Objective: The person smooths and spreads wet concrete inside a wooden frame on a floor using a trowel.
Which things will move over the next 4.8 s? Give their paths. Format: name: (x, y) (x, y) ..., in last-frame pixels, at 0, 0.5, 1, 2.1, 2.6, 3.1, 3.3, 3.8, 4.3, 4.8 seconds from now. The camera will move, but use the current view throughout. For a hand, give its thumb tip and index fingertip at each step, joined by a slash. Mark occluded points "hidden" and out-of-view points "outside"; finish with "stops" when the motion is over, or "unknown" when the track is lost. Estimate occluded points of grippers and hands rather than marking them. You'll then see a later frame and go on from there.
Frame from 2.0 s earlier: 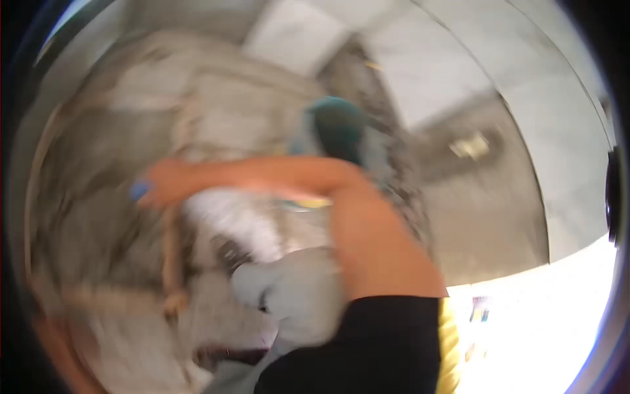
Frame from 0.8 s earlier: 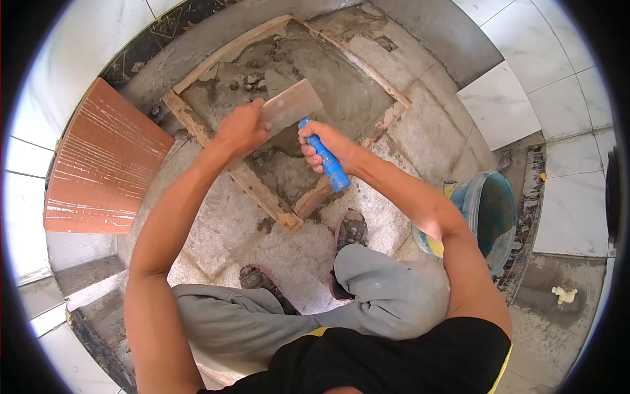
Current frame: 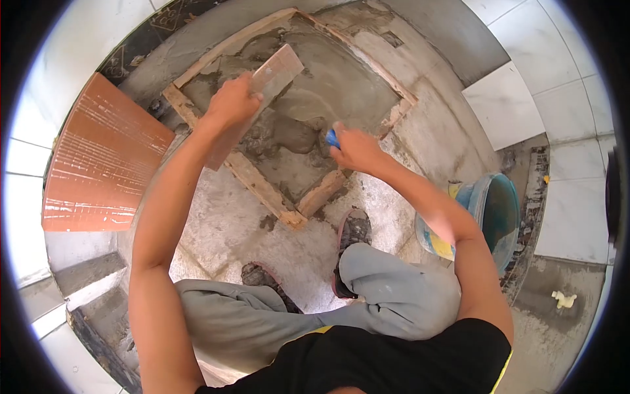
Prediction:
blue-handled trowel: (330, 137) (321, 135) (389, 114) (291, 161) (242, 139) (294, 99) (277, 130) (299, 127) (316, 144) (302, 119)
narrow cut tile strip: (252, 102) (268, 119) (234, 107) (180, 115) (182, 126) (218, 86) (231, 77) (187, 136) (187, 139) (187, 141)
left hand: (258, 95)/(250, 80) (278, 108)/(269, 93) (238, 110)/(242, 100) (180, 105)/(175, 89) (182, 119)/(179, 105) (219, 80)/(217, 60) (228, 67)/(224, 47) (185, 130)/(183, 112) (184, 143)/(180, 126) (184, 146)/(184, 129)
right hand: (335, 149)/(341, 138) (335, 145)/(336, 131) (381, 130)/(390, 131) (285, 164)/(295, 172) (240, 146)/(260, 155) (284, 102)/(288, 123) (271, 133)/(281, 150) (298, 137)/(313, 141) (306, 149)/(324, 154) (298, 127)/(316, 129)

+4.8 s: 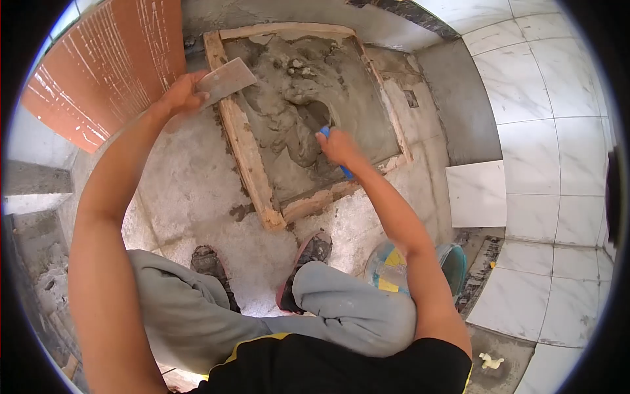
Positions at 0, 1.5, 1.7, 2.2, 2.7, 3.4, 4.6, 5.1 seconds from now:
blue-handled trowel: (325, 131) (309, 133) (317, 144) hidden hidden hidden (367, 165) (380, 162)
narrow cut tile strip: (211, 93) (209, 80) (211, 78) (281, 42) (294, 49) (317, 63) (318, 117) (284, 83)
left hand: (206, 96)/(214, 79) (209, 81)/(211, 64) (210, 81)/(211, 65) (258, 41)/(259, 25) (330, 70)/(325, 47) (311, 62)/(325, 39) (335, 114)/(333, 95) (297, 80)/(292, 62)
right hand: (319, 136)/(331, 145) (298, 134)/(307, 153) (314, 151)/(322, 158) (322, 155)/(320, 150) (337, 162)/(337, 156) (324, 149)/(323, 143) (357, 159)/(359, 166) (369, 173)/(369, 177)

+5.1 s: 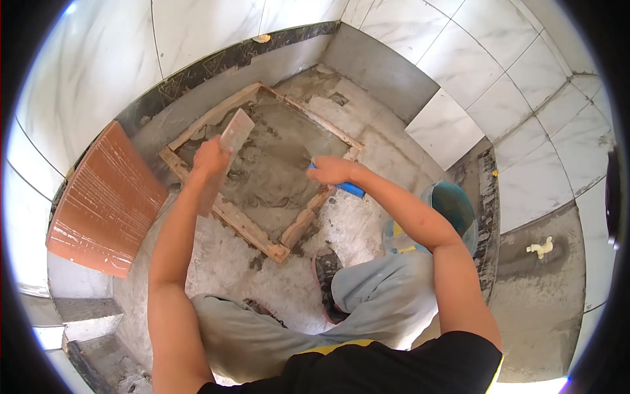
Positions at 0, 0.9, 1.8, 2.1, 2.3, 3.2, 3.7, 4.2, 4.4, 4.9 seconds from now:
blue-handled trowel: (313, 165) (309, 156) (305, 160) (304, 147) (296, 173) (283, 184) (242, 195) (267, 183) (289, 169) (299, 129)
narrow cut tile strip: (224, 158) (241, 167) (234, 149) (236, 128) (222, 131) (188, 164) (181, 190) (182, 186) (181, 184) (185, 182)
left hand: (230, 150)/(220, 141) (249, 153)/(239, 150) (226, 156)/(234, 147) (236, 134)/(231, 123) (224, 124)/(219, 110) (186, 156)/(181, 145) (182, 186)/(177, 178) stops
right hand: (309, 178)/(314, 180) (322, 165)/(321, 160) (299, 167)/(311, 176) (290, 154)/(302, 166) (287, 168)/(297, 180) (279, 195)/(291, 198) (240, 202)/(256, 209) (264, 186)/(279, 192) (291, 183)/(302, 179) (299, 135)/(307, 134)

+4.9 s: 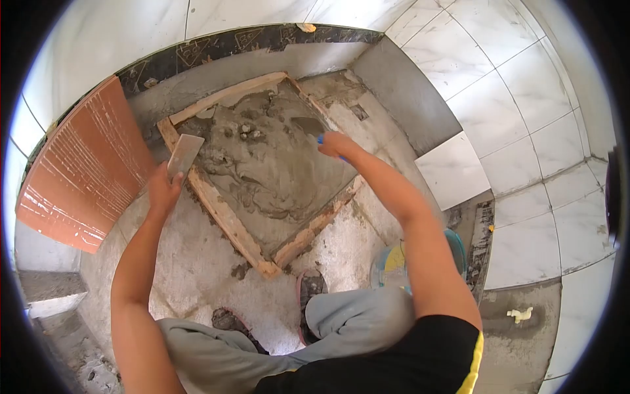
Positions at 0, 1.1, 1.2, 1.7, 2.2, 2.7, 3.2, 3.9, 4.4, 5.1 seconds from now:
blue-handled trowel: (321, 139) (323, 159) (322, 149) (318, 118) (305, 142) (297, 152) (339, 135) (293, 164) (332, 169) (332, 128)
right hand: (320, 145)/(327, 147) (333, 171)/(335, 163) (329, 161)/(333, 155) (321, 128)/(324, 131) (313, 153)/(313, 147) (304, 173)/(304, 171) (341, 146)/(346, 140) (299, 179)/(302, 169) (347, 187)/(346, 175) (333, 137)/(337, 137)

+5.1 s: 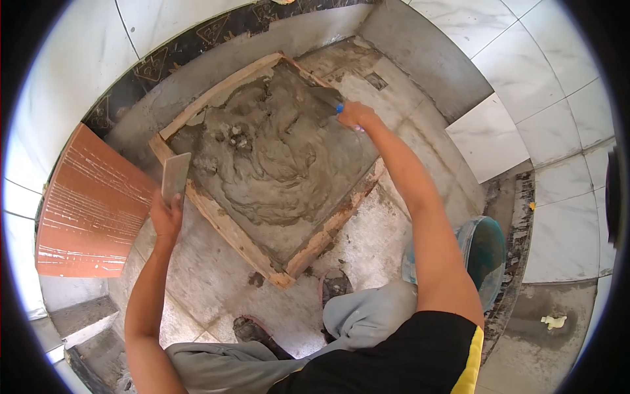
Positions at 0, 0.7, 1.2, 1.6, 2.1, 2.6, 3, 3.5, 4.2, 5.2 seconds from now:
blue-handled trowel: (339, 108) (302, 153) (356, 131) (367, 140) (322, 136) (346, 125) (318, 105) (306, 165) (364, 144) (304, 158)
right hand: (341, 119)/(347, 118) (319, 166)/(318, 162) (373, 148)/(370, 139) (375, 153)/(378, 152) (326, 153)/(333, 154) (356, 138)/(358, 129) (327, 112)/(329, 110) (319, 174)/(319, 169) (374, 159)/(380, 158) (309, 182)/(315, 179)

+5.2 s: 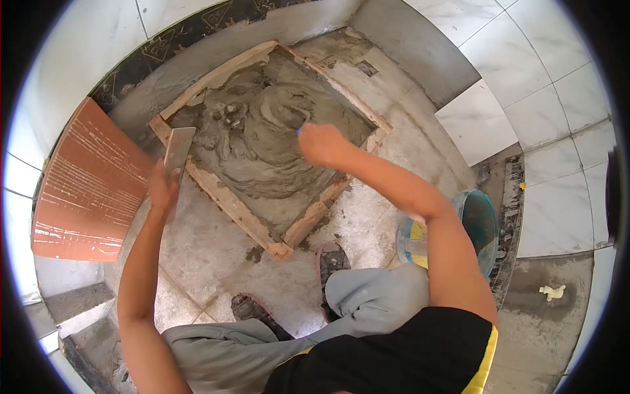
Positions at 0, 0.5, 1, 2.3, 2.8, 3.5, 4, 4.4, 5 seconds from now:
blue-handled trowel: (300, 130) (316, 136) (320, 156) (325, 172) (315, 155) (382, 145) (342, 173) (323, 157) (320, 149)
narrow cut tile strip: (177, 161) (169, 130) (188, 118) (242, 123) (263, 139) (246, 124) (240, 132) (246, 100) (210, 97)
left hand: (175, 170)/(170, 160) (171, 119)/(166, 105) (191, 106)/(184, 88) (243, 127)/(234, 116) (276, 124)/(266, 114) (243, 131)/(238, 121) (232, 142)/(242, 133) (247, 113)/(245, 103) (214, 84)/(206, 68)
right hand: (306, 152)/(311, 150) (325, 161)/(323, 157) (323, 181)/(322, 175) (328, 180)/(328, 184) (323, 166)/(325, 147) (381, 158)/(383, 146) (341, 183)/(345, 188) (327, 148)/(322, 163) (311, 152)/(316, 160)

